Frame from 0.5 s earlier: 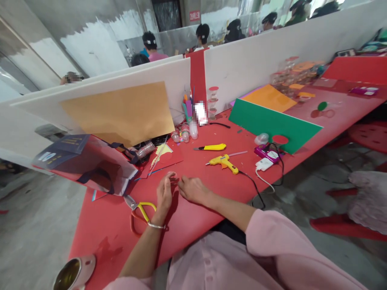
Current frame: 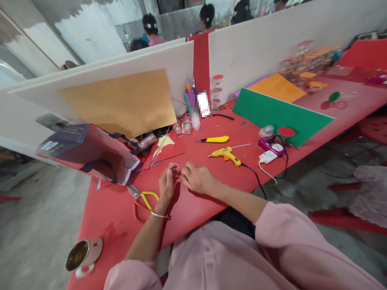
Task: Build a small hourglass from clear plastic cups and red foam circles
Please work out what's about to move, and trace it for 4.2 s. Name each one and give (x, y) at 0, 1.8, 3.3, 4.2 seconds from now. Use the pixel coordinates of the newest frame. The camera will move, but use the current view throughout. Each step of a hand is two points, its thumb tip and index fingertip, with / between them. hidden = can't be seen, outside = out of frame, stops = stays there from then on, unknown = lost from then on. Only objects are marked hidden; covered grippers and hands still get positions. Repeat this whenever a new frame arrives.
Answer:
right hand: (183, 179)/(184, 175) (179, 177)/(176, 169) (184, 179)/(186, 176) (184, 155)/(184, 165)

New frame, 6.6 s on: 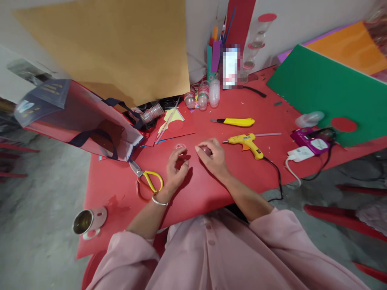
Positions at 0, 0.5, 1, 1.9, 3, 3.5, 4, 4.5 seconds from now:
clear plastic cup with red foam circle: (180, 148) (180, 148) (180, 148) (180, 148) (179, 149) (188, 151) (188, 152) hidden
clear plastic cup with red foam circle: (207, 151) (205, 153) (206, 157) (202, 164) (193, 162) (200, 158) (201, 156) (201, 161)
left hand: (188, 160)/(186, 150) (197, 170)/(198, 160) (233, 214)/(239, 210) (233, 204)/(232, 206) (176, 145)/(179, 143) (191, 154)/(184, 145) (189, 155)/(186, 145) (193, 160)/(192, 148)
right hand: (196, 148)/(197, 148) (197, 151)/(201, 148) (199, 158)/(201, 154) (202, 170)/(197, 159) (191, 170)/(188, 158) (198, 161)/(195, 153) (198, 159)/(198, 147) (197, 169)/(196, 155)

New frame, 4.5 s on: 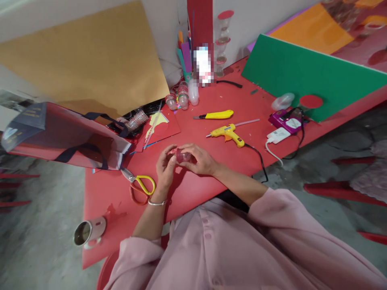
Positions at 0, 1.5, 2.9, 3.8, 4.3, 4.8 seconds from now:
clear plastic cup with red foam circle: (184, 157) (176, 157) (180, 159) (196, 163) (192, 161) (190, 160)
yellow hot glue gun: (227, 133) (227, 133) (230, 131) (217, 140) (194, 149) (195, 142)
left hand: (175, 157)/(174, 147) (173, 159)/(170, 152) (178, 162)/(178, 152) (191, 170)/(191, 160) (196, 169)/(192, 156) (184, 162)/(182, 157)
right hand: (181, 166)/(179, 153) (192, 157)/(189, 151) (231, 143)/(235, 134) (209, 152)/(225, 150) (192, 160)/(205, 156) (193, 153)/(205, 152)

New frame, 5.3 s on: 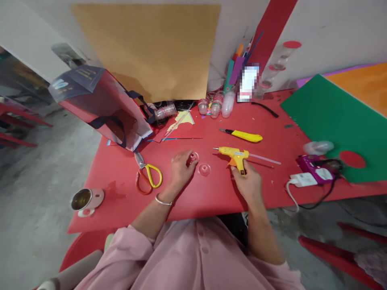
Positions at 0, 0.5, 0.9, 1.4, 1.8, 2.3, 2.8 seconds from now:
clear plastic cup with red foam circle: (193, 158) (192, 156) (189, 156) (184, 156) (183, 156) (179, 151) (158, 135)
yellow hot glue gun: (235, 155) (228, 157) (228, 161) stops
left hand: (196, 160)/(194, 152) (194, 159)/(189, 150) (190, 157)/(187, 150) (178, 154)/(180, 153) (176, 151)/(179, 153) (172, 150)/(178, 150) (151, 142)/(150, 136)
right hand: (234, 166)/(235, 164) (235, 167)/(237, 158) (203, 172)/(205, 155) (180, 165)/(179, 143) (180, 163)/(176, 146) (179, 157)/(170, 142) (157, 144)/(147, 128)

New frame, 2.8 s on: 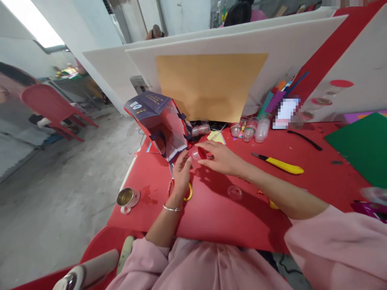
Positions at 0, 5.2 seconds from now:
navy and red gift bag: (158, 123) (147, 119)
left hand: (192, 158)/(189, 151) (150, 144)/(153, 154)

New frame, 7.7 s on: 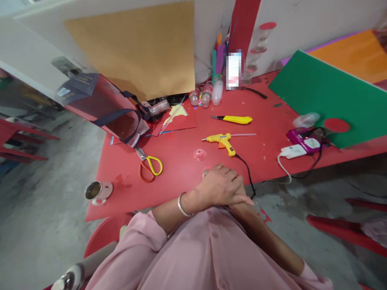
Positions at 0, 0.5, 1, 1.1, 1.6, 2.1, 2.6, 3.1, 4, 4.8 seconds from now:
left hand: (253, 206)/(236, 183) (242, 202)/(234, 178) (224, 184)/(220, 171) (220, 179)/(218, 170) (211, 174)/(206, 153) (207, 165)/(201, 152) (207, 165)/(200, 152) (207, 165)/(204, 156) (207, 166)/(202, 157) (209, 153)/(207, 149)

